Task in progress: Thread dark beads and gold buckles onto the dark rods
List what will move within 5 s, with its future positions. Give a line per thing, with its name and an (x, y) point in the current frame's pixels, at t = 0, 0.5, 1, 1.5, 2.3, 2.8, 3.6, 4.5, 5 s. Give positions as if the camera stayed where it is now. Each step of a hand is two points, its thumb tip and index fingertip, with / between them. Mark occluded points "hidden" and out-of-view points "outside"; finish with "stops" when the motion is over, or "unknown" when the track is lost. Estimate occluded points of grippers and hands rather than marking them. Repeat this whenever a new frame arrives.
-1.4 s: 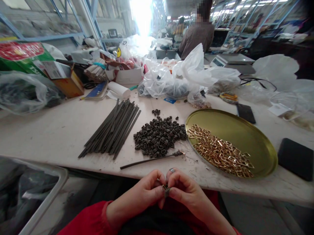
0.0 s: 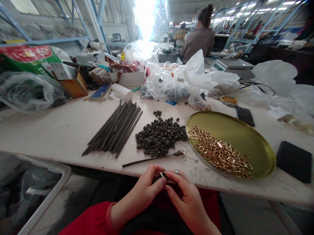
dark strap with gold buckle: (163, 180) (164, 177) (163, 179) (167, 182) (165, 183) (164, 187) stops
left hand: (166, 179)/(165, 173) (165, 179)/(168, 174) (166, 184)/(168, 169) (167, 185)/(166, 192) (163, 184)/(168, 188) (163, 192)/(166, 194) (163, 193)/(166, 194) (165, 197)/(167, 195) (165, 193)/(172, 185)
right hand: (169, 186)/(164, 175) (173, 184)/(167, 176) (172, 183)/(169, 177) (173, 183)/(169, 177) (171, 186)/(161, 175) (166, 192)/(169, 187) (169, 187)/(169, 195) (170, 185)/(168, 191) (171, 184)/(169, 181)

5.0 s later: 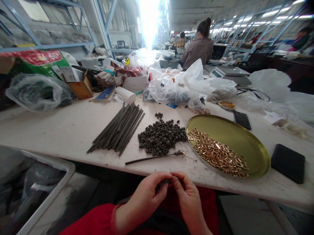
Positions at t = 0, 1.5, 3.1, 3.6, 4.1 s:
dark strap with gold buckle: (164, 183) (155, 164) hidden hidden (186, 206)
left hand: (166, 186)/(173, 179) (162, 165)/(161, 166) unknown
right hand: (172, 178)/(170, 176) (173, 147)/(172, 148) unknown

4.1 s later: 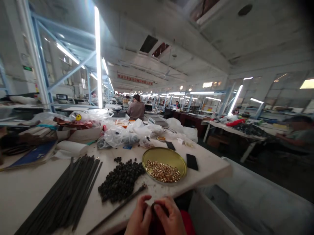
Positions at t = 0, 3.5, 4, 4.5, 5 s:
dark strap with gold buckle: (153, 208) hidden (148, 206) stops

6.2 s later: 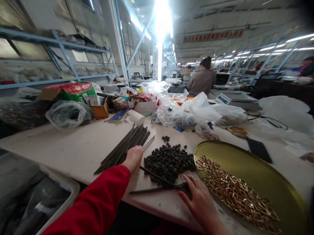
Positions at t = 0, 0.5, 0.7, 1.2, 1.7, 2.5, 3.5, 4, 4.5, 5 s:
dark strap with gold buckle: (157, 189) (157, 189) (157, 189) (163, 185) (164, 185) (163, 189) stops
dark slotted strap: (147, 144) (174, 204) (170, 194) (157, 183) (158, 184) (155, 199) (170, 201) (173, 211) (184, 210) (181, 202)
dark ring bead: hidden hidden hidden hidden hidden (170, 176) (186, 192) (182, 206) (178, 213) hidden
left hand: (144, 151)/(142, 150) (164, 217)/(175, 208) (157, 199)/(168, 198) (155, 186)/(159, 182) (160, 184)/(160, 185) (153, 210)/(159, 205) (162, 209)/(170, 206) (166, 215)/(168, 229) (178, 216)/(181, 204) (180, 208)/(177, 221)
right hand: (181, 192)/(184, 176) (191, 185)/(191, 193) (186, 186)/(185, 176) (176, 185)/(172, 184) (177, 188)/(174, 185) (171, 181)/(169, 180) (186, 194)/(189, 193) (184, 207)/(182, 202) (178, 216)/(179, 210) (220, 178)/(219, 178)

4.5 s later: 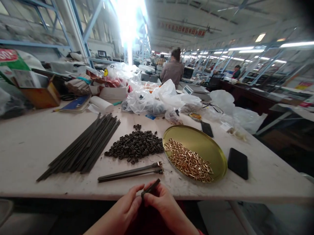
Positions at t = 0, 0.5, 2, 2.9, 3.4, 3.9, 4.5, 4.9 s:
dark slotted strap: (149, 190) (147, 183) (133, 191) (136, 195) (137, 196) (141, 202) (145, 205) (136, 225)
gold buckle: hidden hidden (139, 201) (140, 198) (142, 202) (147, 198) (138, 207) (135, 217)
left hand: (143, 197)/(148, 186) (145, 190)/(143, 201) (138, 198)/(139, 200) (142, 203)/(141, 208) (142, 202)/(141, 209) (134, 209)/(140, 215) (140, 212)/(135, 219) (138, 216)/(132, 224)
right hand: (143, 198)/(145, 192) (181, 155)/(180, 155) (139, 200)/(142, 192) (141, 202)/(142, 195) (139, 206)/(141, 196) (148, 202)/(148, 191) (142, 210)/(143, 208) (138, 229)/(134, 230)

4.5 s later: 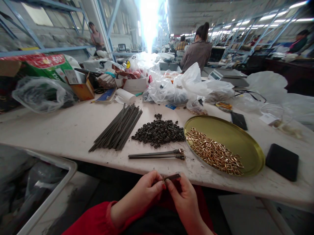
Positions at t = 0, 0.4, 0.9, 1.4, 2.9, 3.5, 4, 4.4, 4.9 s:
dark slotted strap: (170, 178) (163, 190) (165, 187) (164, 183) (163, 165) (164, 163) (164, 162) (165, 161) (166, 165)
gold buckle: (164, 179) (162, 185) (166, 185) (166, 182) (164, 164) (166, 163) (167, 161) (168, 160) (169, 164)
left hand: (166, 182)/(161, 187) (164, 184)/(159, 190) (165, 188)/(164, 192) (167, 186)/(166, 189) (170, 165)/(168, 168) unknown
right hand: (167, 181)/(167, 180) (165, 193)/(162, 193) (167, 190)/(169, 192) (170, 185)/(170, 183) (171, 156)/(172, 164) (184, 138)/(181, 139) (182, 141)/(181, 138) (174, 162)/(172, 160) (171, 164)/(169, 165)

